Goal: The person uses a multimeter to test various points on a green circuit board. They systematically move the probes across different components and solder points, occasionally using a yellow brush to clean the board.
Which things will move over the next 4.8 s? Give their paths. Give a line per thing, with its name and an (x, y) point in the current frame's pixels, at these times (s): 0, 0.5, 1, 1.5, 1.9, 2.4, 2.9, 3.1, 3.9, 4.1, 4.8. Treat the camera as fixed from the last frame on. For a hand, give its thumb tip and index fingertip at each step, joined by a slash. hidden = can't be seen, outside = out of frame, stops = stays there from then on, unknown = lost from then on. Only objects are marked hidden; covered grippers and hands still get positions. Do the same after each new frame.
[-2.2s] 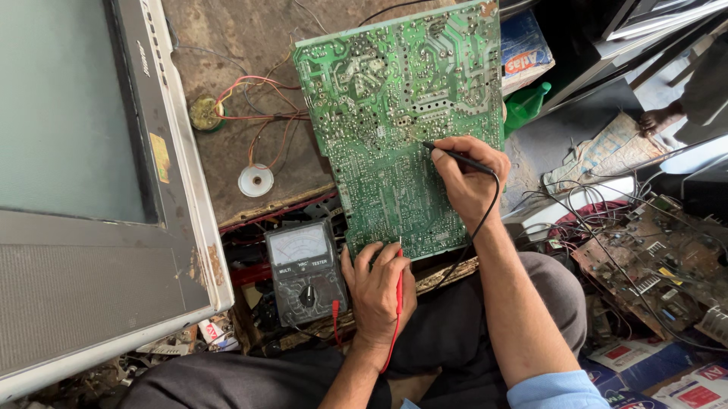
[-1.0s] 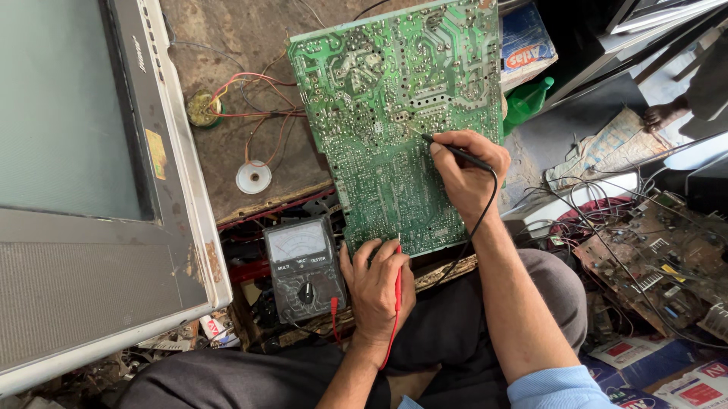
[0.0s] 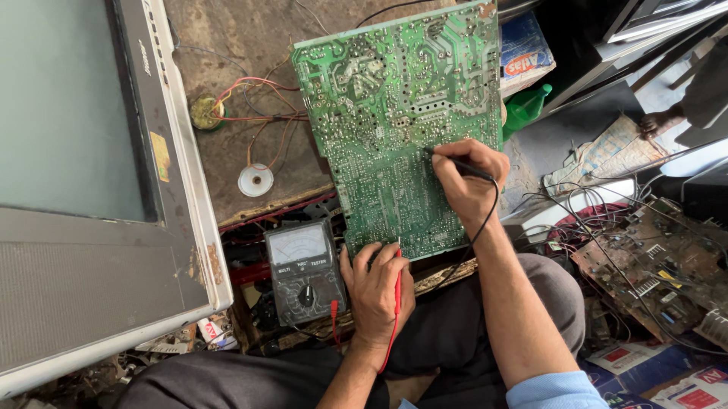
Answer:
black multimeter probe: (458, 164) (456, 159) (458, 161) (463, 159) (462, 158) (459, 158) (456, 155) (457, 156) (439, 166) (439, 176) (429, 179)
right hand: (439, 155)/(439, 149) (438, 151)/(439, 145) (440, 151)/(442, 148) (447, 148)/(449, 146) (446, 147)/(449, 144) (443, 148)/(445, 144) (440, 146)/(442, 140) (440, 146)/(443, 140) (423, 154)/(432, 145) (423, 158)/(433, 159) (414, 159)/(424, 165)

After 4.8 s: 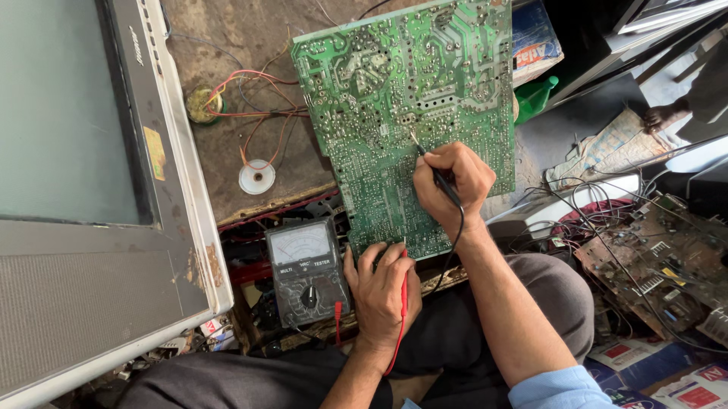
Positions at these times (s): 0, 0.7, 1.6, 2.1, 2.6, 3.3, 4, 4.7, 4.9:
black multimeter probe: (439, 177) (438, 173) (439, 175) (440, 174) (471, 147) (467, 145) (468, 145) (466, 143) (463, 140)
right hand: (423, 155)/(434, 162) (423, 154)/(431, 160) (424, 154)/(434, 160) (425, 153)/(434, 157) (449, 137)/(460, 129) (443, 140)/(480, 132) (443, 139)/(465, 135) (438, 140)/(462, 132) (436, 141)/(462, 129)

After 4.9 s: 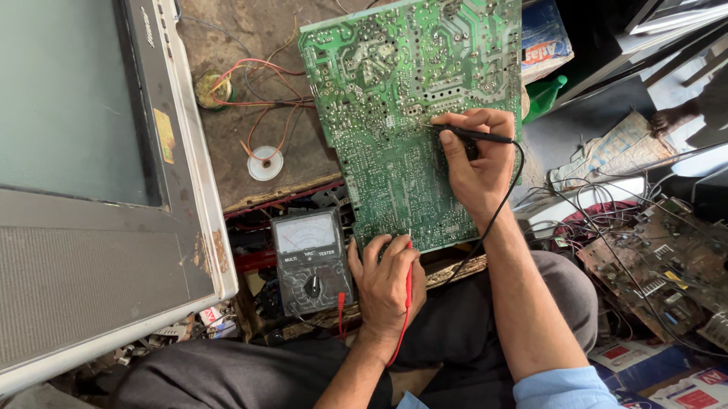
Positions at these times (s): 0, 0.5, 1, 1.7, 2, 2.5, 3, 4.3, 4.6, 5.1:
black multimeter probe: (471, 134) (475, 129) (483, 136) (441, 168) (440, 166) (443, 168) (478, 112) (475, 105) (476, 106) (508, 167)
right hand: (444, 134)/(471, 122) (449, 129)/(473, 121) (461, 128)/(477, 122) (428, 151)/(433, 147) (427, 152)/(433, 149) (427, 151)/(434, 144) (453, 116)/(484, 104) (448, 115)/(471, 98) (452, 113)/(478, 97) (487, 149)/(509, 153)

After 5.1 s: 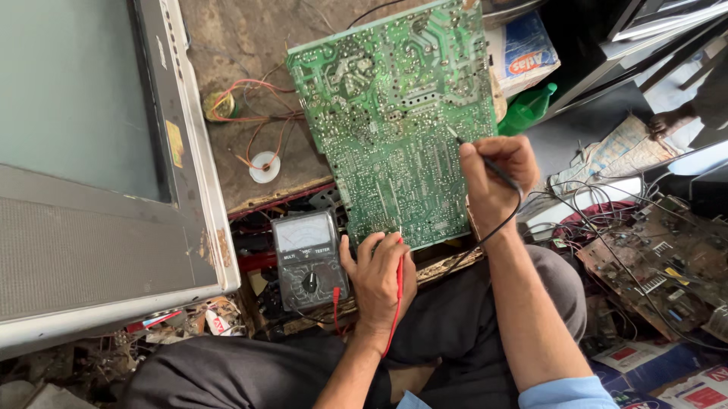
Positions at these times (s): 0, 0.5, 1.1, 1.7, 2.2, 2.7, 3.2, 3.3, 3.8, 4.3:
black multimeter probe: (486, 162) (484, 161) (367, 364) (383, 371) (381, 365) (383, 368) (382, 370) (382, 370) (429, 318) (423, 271)
red multimeter probe: (400, 270) (403, 239) (341, 399) (333, 397) (335, 389) (336, 387) (335, 387) (335, 387) (369, 325) (375, 278)
yellow toothbrush: hidden hidden (448, 248) hidden hidden hidden (480, 272) (524, 289) (571, 128) (536, 91)
left hand: (407, 253)/(406, 246) (427, 220)/(414, 207) (365, 371)/(355, 349) (367, 363)/(368, 356) (367, 358)/(367, 349) (365, 358)/(366, 351) (362, 357)/(367, 349) (362, 357)/(368, 348) (401, 301)/(362, 249) (395, 262)/(340, 226)
right hand: (466, 147)/(486, 149) (465, 146)/(470, 138) (429, 351)/(429, 337) (418, 314)/(448, 252) (410, 311)/(443, 258) (439, 298)/(449, 250) (526, 298)/(519, 279) (574, 307)/(567, 286) (533, 179)/(525, 169) (527, 136)/(522, 141)

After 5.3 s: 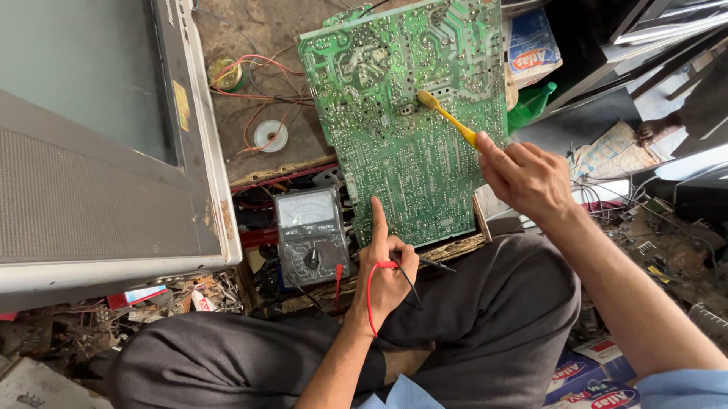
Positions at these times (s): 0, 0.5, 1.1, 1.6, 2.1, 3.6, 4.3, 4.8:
yellow toothbrush: (461, 128) (469, 121) (424, 175) (420, 173) (491, 61) (446, 150) (420, 171) (419, 174)
right hand: (483, 157)/(479, 133) (483, 156)/(478, 134) (462, 188)/(440, 177) (461, 187)/(434, 172) (462, 139)/(456, 141) (467, 174)/(454, 152) (455, 181)/(443, 164) (460, 174)/(444, 163)

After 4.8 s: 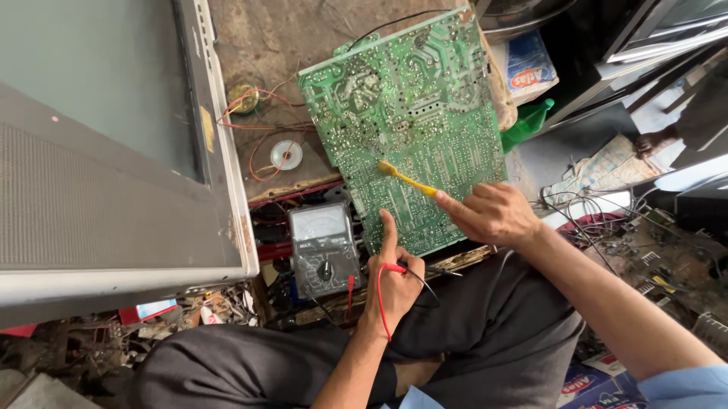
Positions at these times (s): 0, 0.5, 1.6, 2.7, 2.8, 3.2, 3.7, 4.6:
black multimeter probe: (431, 269) (429, 267) (423, 267) (424, 272) (424, 272) (425, 274) (423, 271) (457, 242)
red multimeter probe: (398, 268) (397, 266) (372, 284) (372, 291) (372, 291) (375, 293) (385, 293) (391, 227)
yellow toothbrush: (423, 187) (432, 181) (507, 218) (471, 238) (454, 243) hidden hidden hidden
left hand: (409, 256)/(378, 207) (407, 255)/(376, 209) (398, 258)/(378, 226) (399, 262)/(387, 249) (398, 262)/(386, 247) (401, 264)/(392, 256) (407, 259)/(400, 249) (405, 216)/(396, 208)
right hand: (462, 185)/(446, 176) (465, 187)/(454, 168) (534, 222)/(519, 209) (508, 253)/(479, 234) (495, 255)/(471, 240) (473, 260)/(451, 246) (437, 291)/(432, 267) (443, 229)/(451, 221)

